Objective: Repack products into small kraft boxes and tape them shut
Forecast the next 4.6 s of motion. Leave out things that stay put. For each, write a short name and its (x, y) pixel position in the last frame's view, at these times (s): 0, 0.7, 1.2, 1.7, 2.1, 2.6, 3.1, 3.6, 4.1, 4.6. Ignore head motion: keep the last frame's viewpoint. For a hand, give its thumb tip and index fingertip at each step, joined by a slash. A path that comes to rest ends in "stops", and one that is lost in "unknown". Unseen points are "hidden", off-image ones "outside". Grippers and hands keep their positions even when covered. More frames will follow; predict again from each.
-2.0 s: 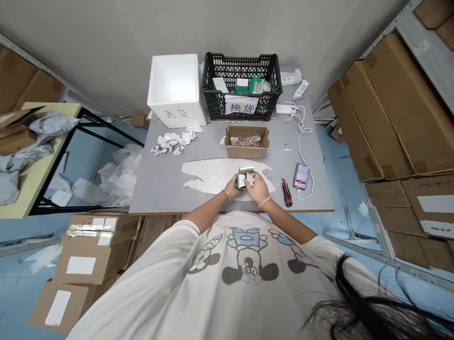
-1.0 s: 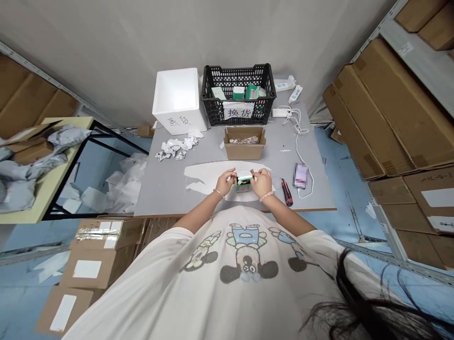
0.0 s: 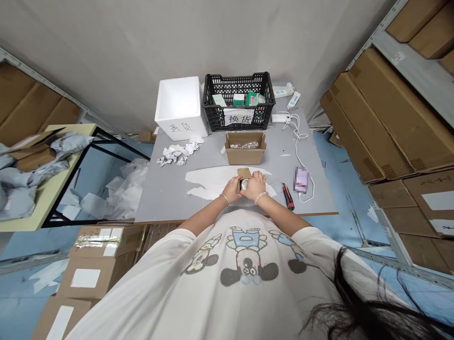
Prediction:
light green bottle: (245, 185) (262, 171) (256, 171) (248, 179) (243, 182) (241, 183) hidden hidden hidden hidden
left hand: (243, 195)/(243, 178) (245, 192)/(242, 175) (246, 193)/(244, 174) (246, 193)/(243, 175) (243, 194)/(241, 175) (244, 194)/(239, 174) (242, 189)/(240, 183) (240, 192)/(239, 186) (240, 193)/(238, 190) (236, 174)/(230, 171)
right hand: (244, 191)/(247, 181) (280, 160)/(277, 161) (273, 164)/(271, 163) (247, 183)/(249, 171) (243, 190)/(247, 183) (242, 188)/(244, 180) (247, 187)/(244, 183) (248, 190)/(242, 184) (246, 193)/(240, 186) (247, 195)/(247, 176)

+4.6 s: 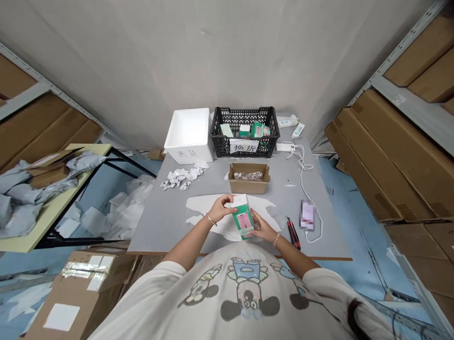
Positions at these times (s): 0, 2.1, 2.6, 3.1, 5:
green and white product box: (243, 216) (246, 129) stops
small taped kraft box: (249, 178) (249, 178) (249, 178) (248, 179) (246, 226)
left hand: (238, 211)/(232, 205) (217, 229)/(202, 213) (219, 218)/(206, 204) (236, 194)/(233, 186) (228, 218)/(229, 209)
right hand: (249, 232)/(250, 209) (230, 134)/(234, 136) (266, 152)/(264, 143) (257, 195)/(259, 189) (261, 218)/(260, 213)

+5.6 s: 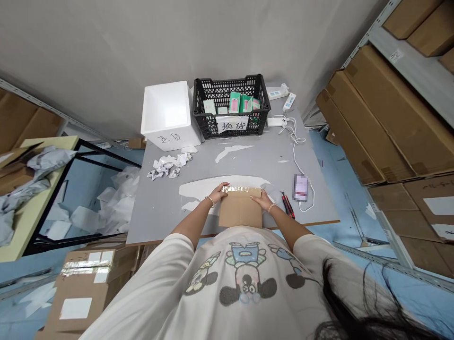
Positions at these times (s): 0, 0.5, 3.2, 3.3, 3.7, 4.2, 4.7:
small taped kraft box: (240, 206) (241, 206) (246, 208) (246, 203) (245, 196) (240, 196) (240, 199)
red and black utility knife: (287, 205) (287, 205) (287, 205) (287, 205) (286, 204) (274, 205) (268, 196)
left hand: (227, 195)/(229, 184) (221, 201)/(222, 197) (238, 225)/(242, 197) (240, 221)/(240, 193) (241, 214)/(238, 188) (258, 209)/(252, 182) (258, 209)/(253, 185)
right hand: (251, 198)/(255, 191) (259, 205)/(259, 199) unknown

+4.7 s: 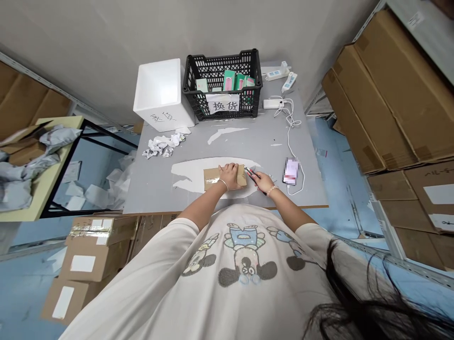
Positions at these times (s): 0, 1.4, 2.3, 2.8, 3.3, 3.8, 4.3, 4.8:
red and black utility knife: (255, 178) (255, 176) (255, 179) (256, 181) (258, 181) (251, 193) (250, 186) (258, 189)
left hand: (243, 188)/(240, 165) (243, 188)/(239, 165) (243, 188)/(240, 165) (243, 189)/(241, 166) (244, 184)/(235, 162) (228, 164)/(216, 161) (220, 170)/(217, 160) (238, 193)/(241, 165)
right hand: (253, 175)/(252, 177) (255, 175)/(253, 177) (253, 180)/(253, 182) (256, 182)/(255, 184) (258, 182)/(256, 184) (250, 185)/(248, 189) (251, 177)/(247, 182) (256, 178)/(254, 184)

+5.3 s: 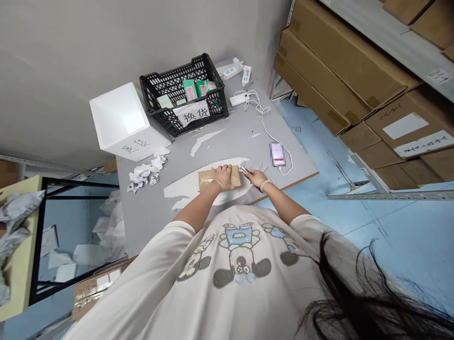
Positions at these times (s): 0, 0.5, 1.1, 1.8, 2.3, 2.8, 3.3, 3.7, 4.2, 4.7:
red and black utility knife: (250, 176) (248, 175) (248, 174) (248, 176) (248, 180) (248, 184) (248, 187) (251, 192) (247, 179) (247, 183)
right hand: (244, 173)/(247, 178) (243, 173)/(246, 177) (244, 176)/(248, 179) (244, 177)/(247, 181) (244, 179)/(247, 184) (246, 183)/(247, 188) (246, 187)/(248, 193) (248, 192)/(251, 197) (245, 179)/(247, 183) (246, 183)/(246, 188)

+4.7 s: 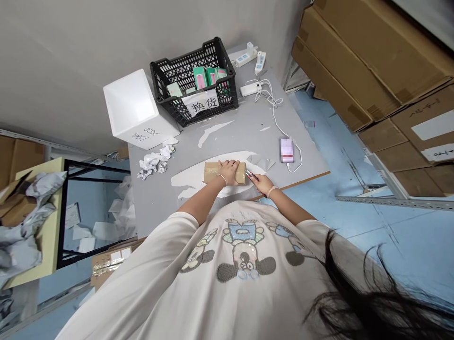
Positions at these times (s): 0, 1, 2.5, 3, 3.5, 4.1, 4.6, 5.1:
red and black utility knife: (253, 178) (219, 171) (208, 167) (209, 166) (206, 167) (209, 168) (247, 178) (260, 159)
left hand: (240, 186)/(240, 162) (217, 183)/(215, 172) unknown
right hand: (251, 177)/(251, 183) (219, 175)/(221, 172) (209, 170)/(212, 168) (210, 171)/(214, 167) (207, 174)/(210, 168) (215, 176)/(216, 170) (249, 179)/(252, 179) (260, 165)/(264, 163)

